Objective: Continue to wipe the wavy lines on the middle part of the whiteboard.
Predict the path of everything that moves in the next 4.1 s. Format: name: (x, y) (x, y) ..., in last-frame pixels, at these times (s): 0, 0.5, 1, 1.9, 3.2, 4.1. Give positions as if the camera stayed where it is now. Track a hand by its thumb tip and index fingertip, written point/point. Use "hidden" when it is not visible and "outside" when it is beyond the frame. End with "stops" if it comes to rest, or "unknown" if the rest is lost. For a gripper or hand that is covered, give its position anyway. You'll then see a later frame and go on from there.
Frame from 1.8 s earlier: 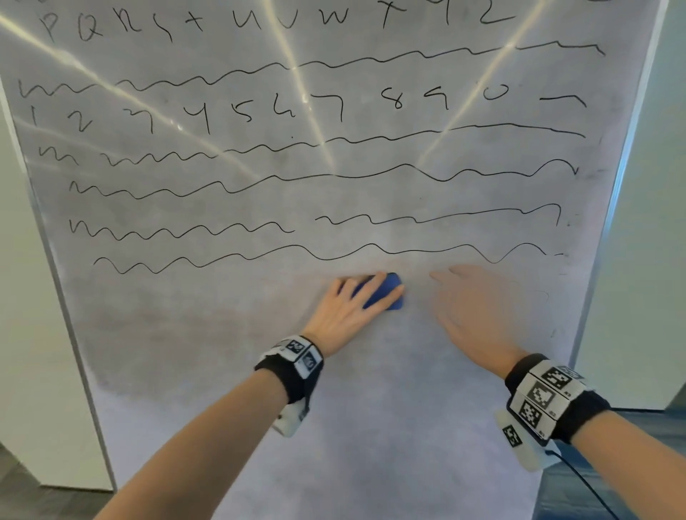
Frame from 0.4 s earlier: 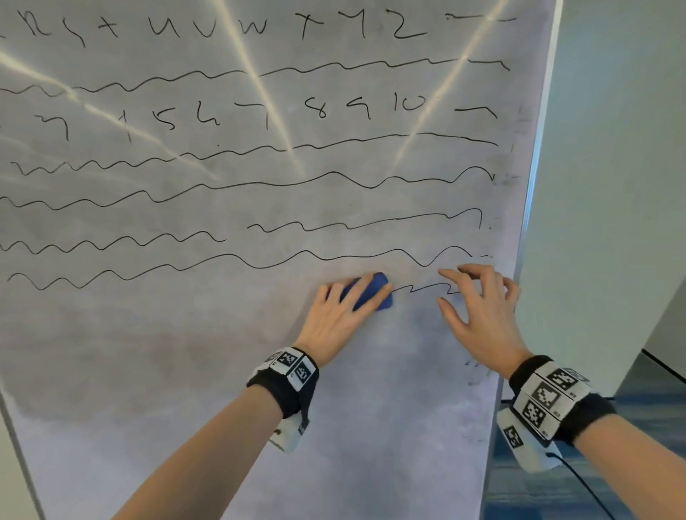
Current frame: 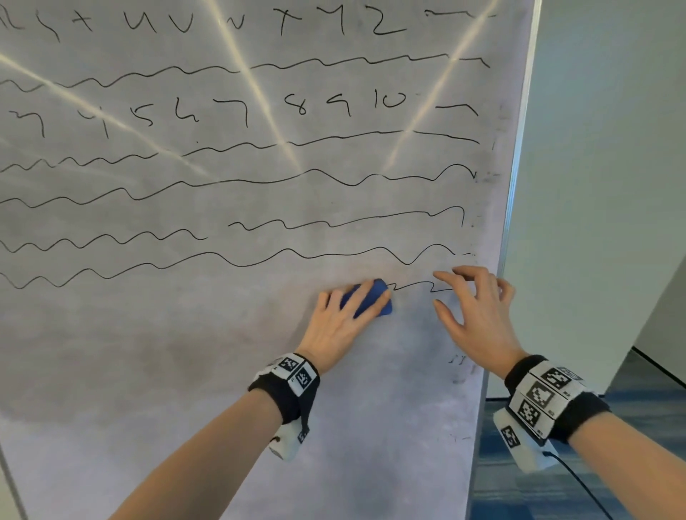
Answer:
blue whiteboard eraser: (367, 299) (343, 296) (368, 304) (399, 307) (432, 321) (454, 274)
left hand: (343, 311)/(384, 294) (314, 304)/(358, 286) (338, 312)/(383, 298) (383, 323)/(403, 277) (403, 315)/(400, 274) (409, 301)/(406, 258)
right hand: (440, 301)/(439, 273) (434, 302)/(432, 275) (446, 302)/(445, 275) (416, 326)/(411, 286) (446, 339)/(439, 305) (470, 295)/(463, 257)

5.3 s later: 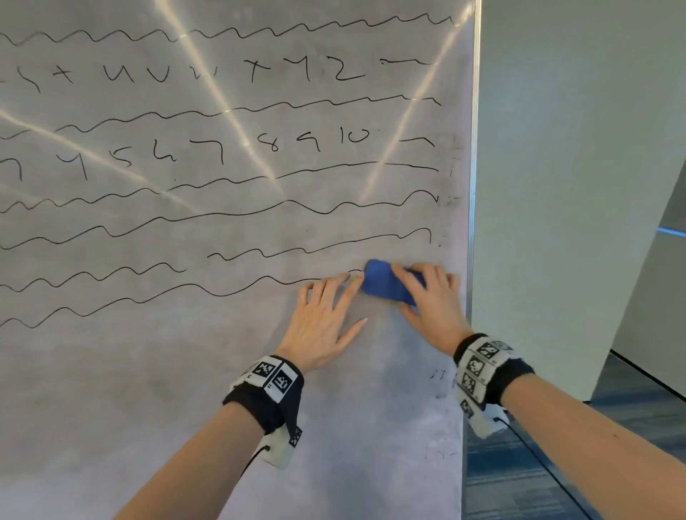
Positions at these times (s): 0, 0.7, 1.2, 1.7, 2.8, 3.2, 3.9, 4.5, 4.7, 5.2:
blue whiteboard eraser: (391, 282) (368, 284) (331, 298) (320, 307) (268, 310) (266, 312) (268, 299) (250, 295) (206, 299) (223, 296)
left hand: (363, 317)/(356, 276) (325, 305)/(321, 263) (297, 303)/(294, 262) (274, 301)/(270, 261) (224, 306)/(221, 266) (239, 328)/(234, 278) (251, 313)/(287, 292) (257, 317)/(254, 279) (210, 316)/(210, 281) (231, 318)/(225, 279)
right hand: (404, 307)/(398, 267) (383, 307)/(374, 267) (348, 322)/(335, 284) (340, 326)/(321, 291) (290, 330)/(267, 294) (289, 328)/(265, 295) (301, 292)/(312, 257) (263, 299)/(272, 264) (248, 296)/(257, 262) (225, 298)/(234, 264)

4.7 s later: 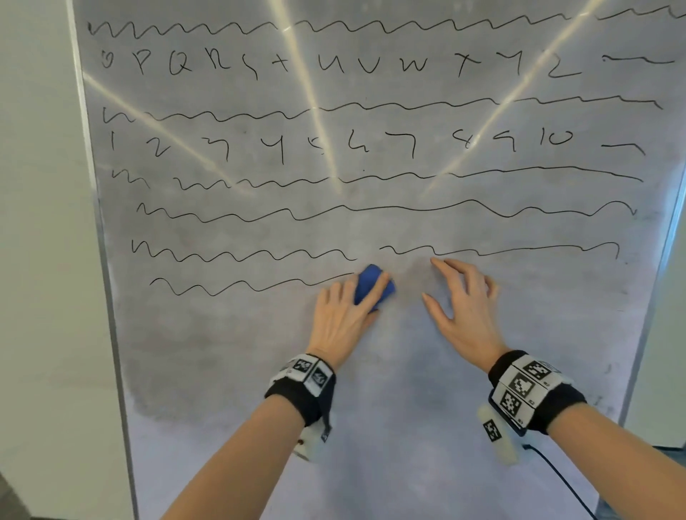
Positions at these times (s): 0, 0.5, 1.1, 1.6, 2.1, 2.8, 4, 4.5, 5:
blue whiteboard eraser: (371, 289) (385, 288) (353, 290) (303, 294) (341, 300) (306, 298) (262, 299) (198, 298) (172, 306)
left hand: (372, 306)/(378, 273) (389, 310)/(392, 272) (358, 306)/(357, 272) (305, 307)/(311, 277) (342, 314)/(353, 284) (301, 311)/(318, 286) (260, 317)/(270, 286) (201, 314)/(201, 281) (171, 328)/(177, 291)
right hand: (428, 293)/(436, 259) (410, 292)/(420, 260) (422, 286)/(431, 254) (380, 298)/(388, 269) (381, 287)/(387, 256) (348, 293)/(357, 262) (275, 294)/(288, 263) (251, 291)/(262, 262) (233, 290)/(244, 260)

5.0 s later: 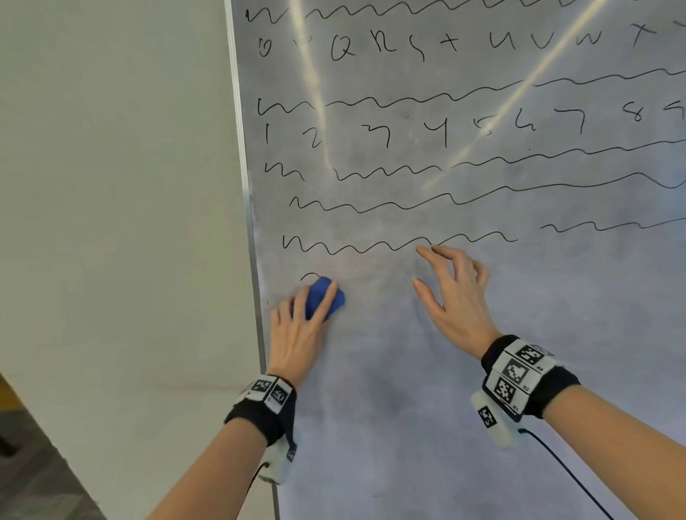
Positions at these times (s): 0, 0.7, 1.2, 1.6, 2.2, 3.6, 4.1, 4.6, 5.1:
blue whiteboard eraser: (322, 300) (296, 292) (294, 292) (285, 243) (290, 248) (313, 262) (315, 270) (363, 265) (397, 269)
left hand: (318, 323)/(331, 285) (304, 308)/(298, 274) (303, 310)/(295, 274) (295, 259)/(285, 226) (295, 267)/(284, 232) (316, 279)/(306, 243) (283, 267)/(268, 234) (283, 283)/(277, 255) (303, 280)/(299, 251)
right hand: (419, 278)/(421, 248) (415, 276)/(416, 245) (404, 276)/(404, 246) (379, 272)/(380, 245) (378, 273)/(379, 245) (344, 303)/(343, 260) (303, 305)/(298, 269) (352, 299)/(351, 267) (385, 309)/(383, 271)

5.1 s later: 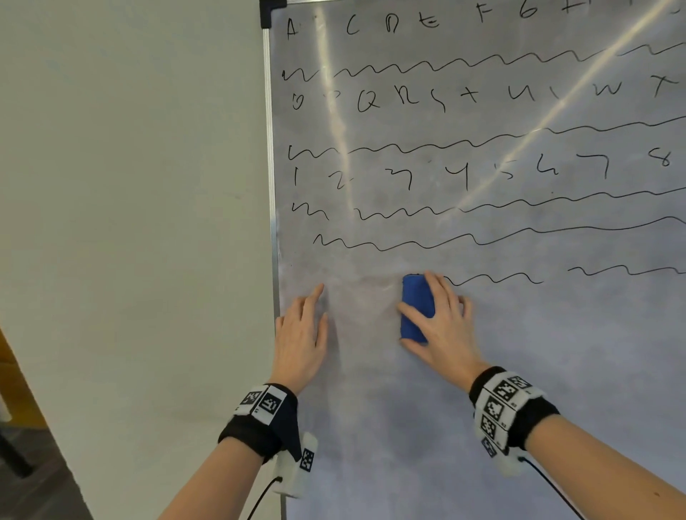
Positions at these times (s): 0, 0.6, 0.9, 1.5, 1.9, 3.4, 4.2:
blue whiteboard eraser: (418, 308) (440, 305) (407, 312) (463, 308) (477, 305) (642, 293) (599, 299)
left hand: (323, 315)/(321, 287) (343, 308)/(340, 279) (365, 301)/(360, 272) (418, 290)/(411, 262) (460, 283)/(450, 255) (540, 281)/(527, 251) (593, 269)/(588, 240)
right hand: (406, 348)/(403, 309) (421, 341)/(433, 286) (405, 352)/(397, 295) (459, 347)/(452, 288) (469, 345)/(468, 286) (613, 324)/(643, 266) (584, 325)/(588, 281)

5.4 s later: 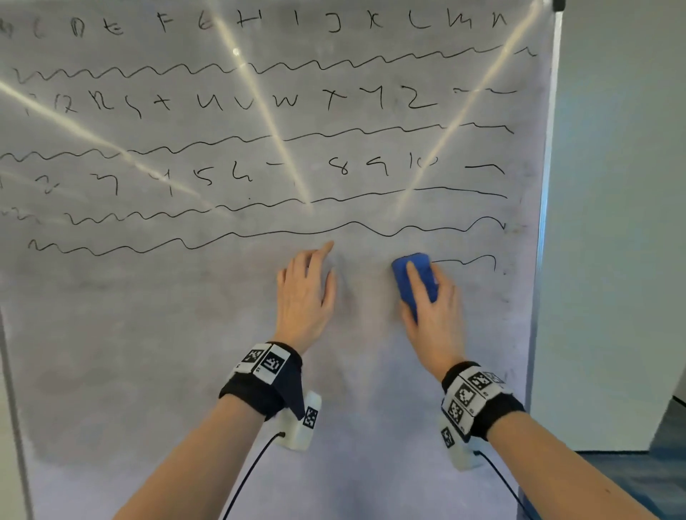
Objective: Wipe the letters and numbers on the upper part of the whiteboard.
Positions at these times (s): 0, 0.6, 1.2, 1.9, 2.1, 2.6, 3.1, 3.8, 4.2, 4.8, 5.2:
blue whiteboard eraser: (415, 284) (453, 283) (481, 280) (453, 279) (512, 252) (508, 240) (480, 235) (430, 259) (384, 259) (430, 253) (375, 256)
left hand: (331, 272)/(329, 245) (357, 271)/(355, 245) (380, 270)/(377, 242) (423, 271)/(422, 244) (411, 266)/(410, 239) (406, 265)/(404, 238) (411, 267)/(409, 239) (359, 266)/(356, 239) (338, 262)/(336, 236) (310, 263)/(312, 234) (292, 263)/(293, 233)
right hand: (402, 305)/(412, 266) (438, 302)/(456, 263) (460, 294)/(487, 261) (444, 302)/(455, 264) (496, 267)/(518, 234) (489, 254)/(515, 224) (460, 252)/(485, 218) (421, 282)/(433, 243) (376, 285)/(384, 243) (412, 268)/(435, 236) (366, 282)/(375, 241)

